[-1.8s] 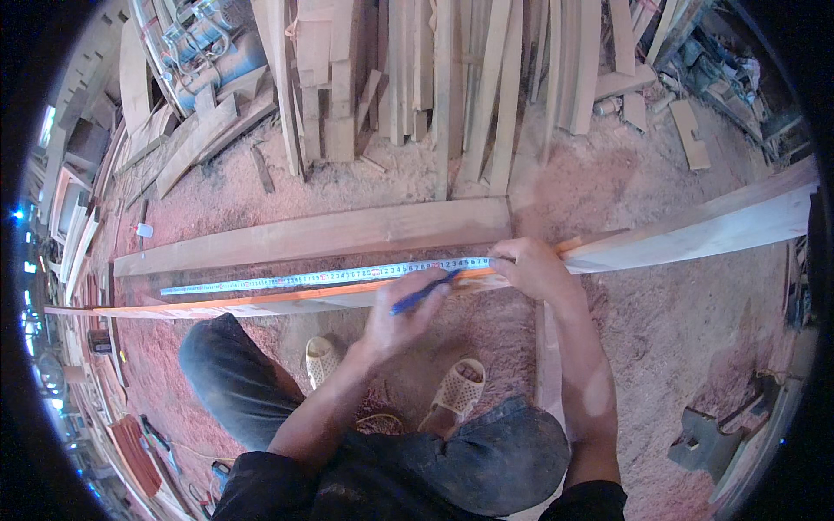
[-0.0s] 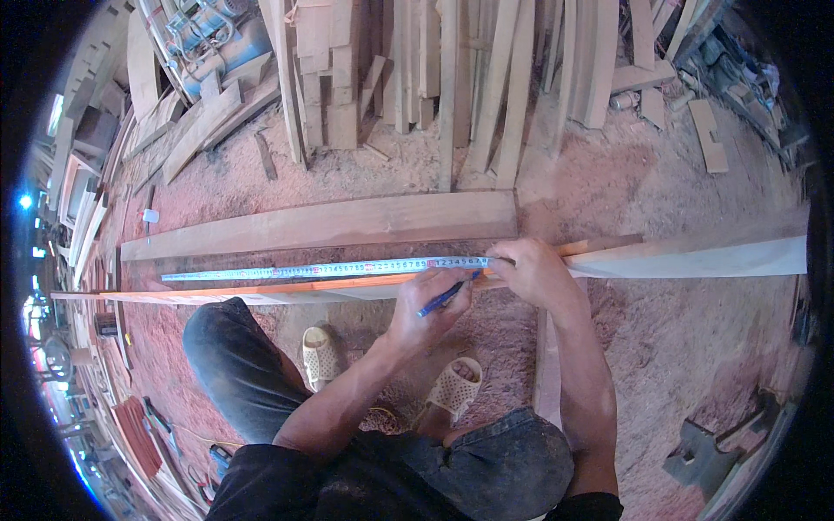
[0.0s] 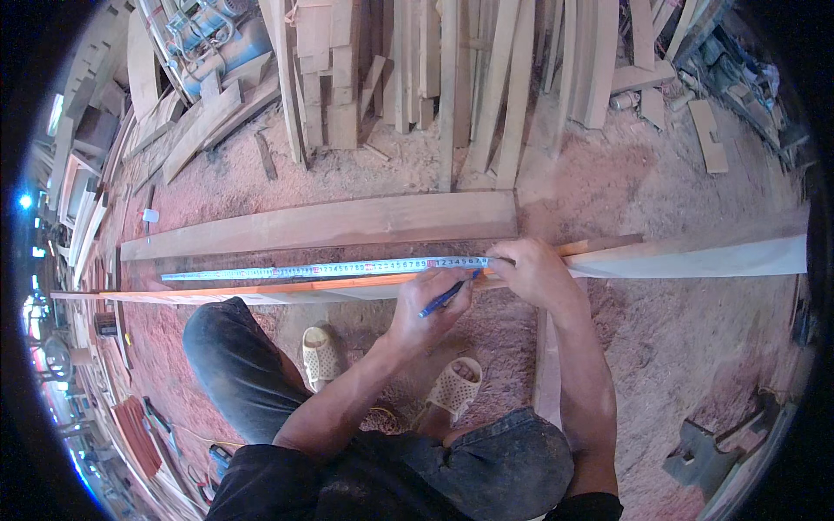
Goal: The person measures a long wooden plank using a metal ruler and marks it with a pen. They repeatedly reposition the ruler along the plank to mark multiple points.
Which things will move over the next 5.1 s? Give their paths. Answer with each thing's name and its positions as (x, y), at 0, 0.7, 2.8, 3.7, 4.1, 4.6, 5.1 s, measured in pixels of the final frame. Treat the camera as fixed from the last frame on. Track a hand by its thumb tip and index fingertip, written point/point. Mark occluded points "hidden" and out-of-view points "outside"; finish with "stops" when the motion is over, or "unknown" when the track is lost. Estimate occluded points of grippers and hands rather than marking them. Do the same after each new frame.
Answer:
metal ruler: (341, 270) (339, 265) (337, 265) (334, 261) (310, 266) stops
blue pen: (447, 296) (398, 279) (449, 257) (456, 253) (405, 242) stops
long orange-edged wooden plank: (371, 287) (371, 287) hidden (309, 326) (336, 315) (337, 306) (347, 306)
left hand: (466, 289)/(469, 275) (425, 261)/(427, 247) (460, 258)/(464, 249) (464, 257)/(467, 246) (420, 251)/(426, 240) stops

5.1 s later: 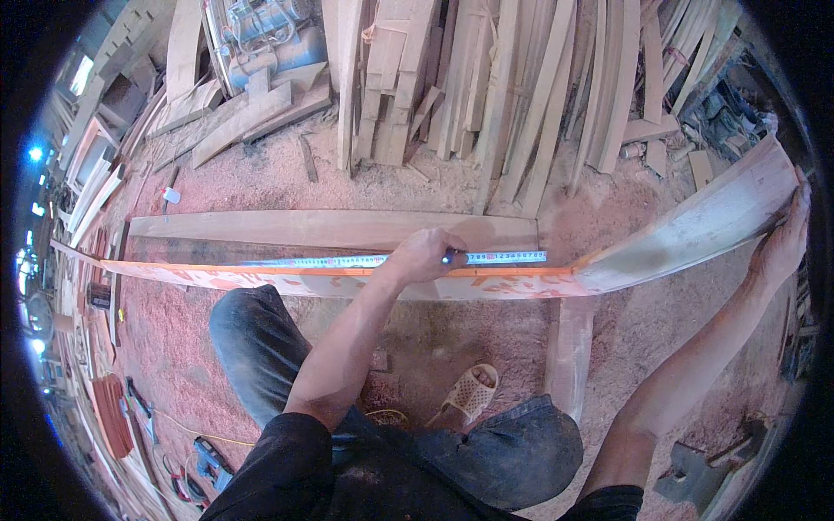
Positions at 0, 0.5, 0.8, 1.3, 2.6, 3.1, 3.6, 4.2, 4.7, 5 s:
metal ruler: (357, 260) (376, 280) (380, 275) (384, 263) (354, 260) (368, 265) (369, 266) (364, 251) (351, 266) (356, 270)
blue pen: (448, 258) (484, 275) (478, 267) (480, 269) (430, 266) (455, 271) (464, 270) (415, 236) (421, 268) (417, 271)
long orange-edged wooden plank: (417, 289) (393, 281) (382, 284) (395, 284) (413, 292) stops
left hand: (459, 261)/(462, 257) (488, 272)/(496, 264) (480, 268)/(489, 263) (485, 269)/(488, 265) (438, 266)/(443, 258) (457, 270)/(461, 262) (463, 270)/(468, 259) (427, 228)/(428, 218) (435, 273)/(433, 263) (429, 274)/(431, 267)

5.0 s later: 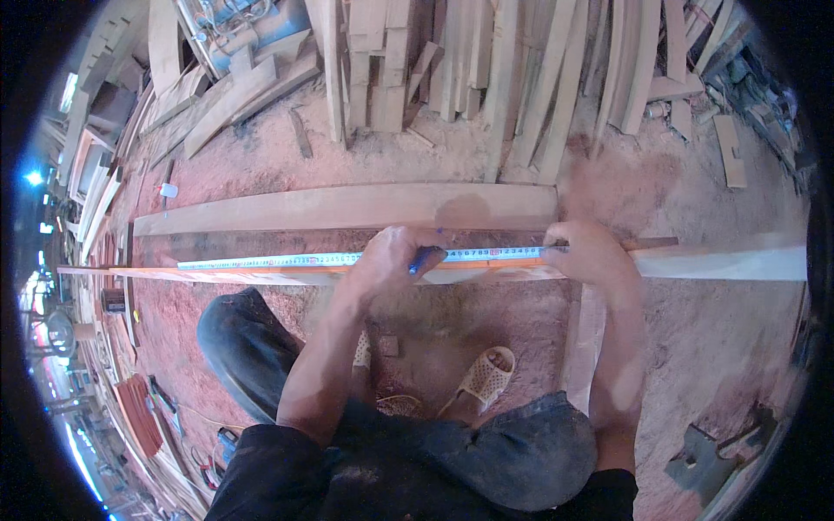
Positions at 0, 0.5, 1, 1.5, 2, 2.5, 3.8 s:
metal ruler: (354, 259) (348, 260) (349, 261) (350, 260) (351, 261) (351, 260) (394, 257)
blue pen: (422, 255) (416, 255) (422, 255) (427, 258) (426, 257) (422, 257) (492, 279)
left hand: (436, 258)/(438, 250) (433, 257)/(432, 252) (432, 258)/(431, 255) (428, 260)/(430, 255) (425, 261)/(434, 254) (437, 255)/(441, 249) (515, 275)/(517, 265)

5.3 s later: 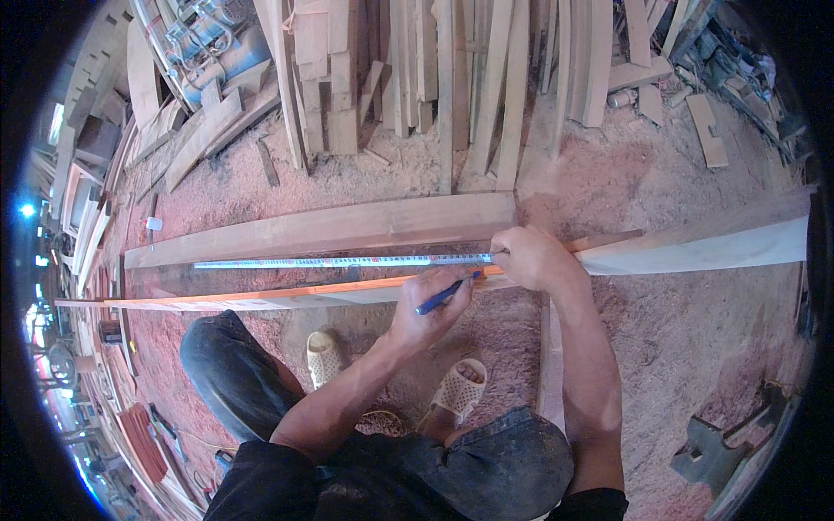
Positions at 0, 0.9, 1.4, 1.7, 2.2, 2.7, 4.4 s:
metal ruler: (362, 260) (362, 262) (358, 263) (327, 278) (332, 275) (315, 281) (302, 238)
blue pen: (444, 294) (446, 292) (419, 282) (388, 272) (389, 271) (378, 271) (362, 226)
long orange-edged wooden plank: (378, 289) (378, 289) (378, 289) (378, 289) hidden hidden (342, 356)
left hand: (468, 285)/(469, 274) (468, 284)/(469, 273) (450, 268)/(450, 256) (410, 266)/(409, 259) (404, 264)/(403, 263) (396, 266)/(391, 266) (370, 214)/(372, 212)

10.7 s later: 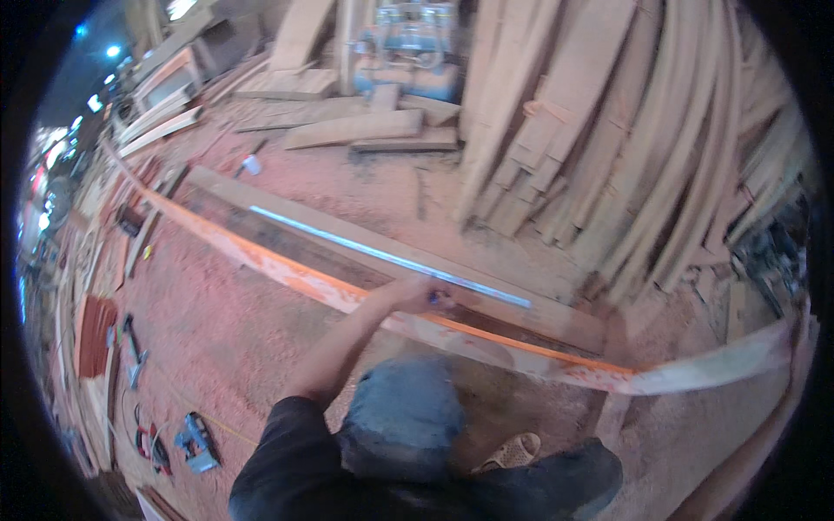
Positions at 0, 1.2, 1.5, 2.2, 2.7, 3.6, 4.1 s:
blue pen: (434, 297) (424, 318) (423, 322) (419, 329) (380, 292) (442, 359) (403, 351)
long orange-edged wooden plank: (417, 323) (482, 364) (482, 365) (474, 362) (443, 380) (346, 310) (338, 292)
left hand: (453, 304)/(447, 299) (436, 356)/(431, 335) (432, 363)/(432, 338) (431, 369)/(427, 341) (402, 310)/(398, 293) (450, 396)/(470, 367) (417, 386)/(432, 367)

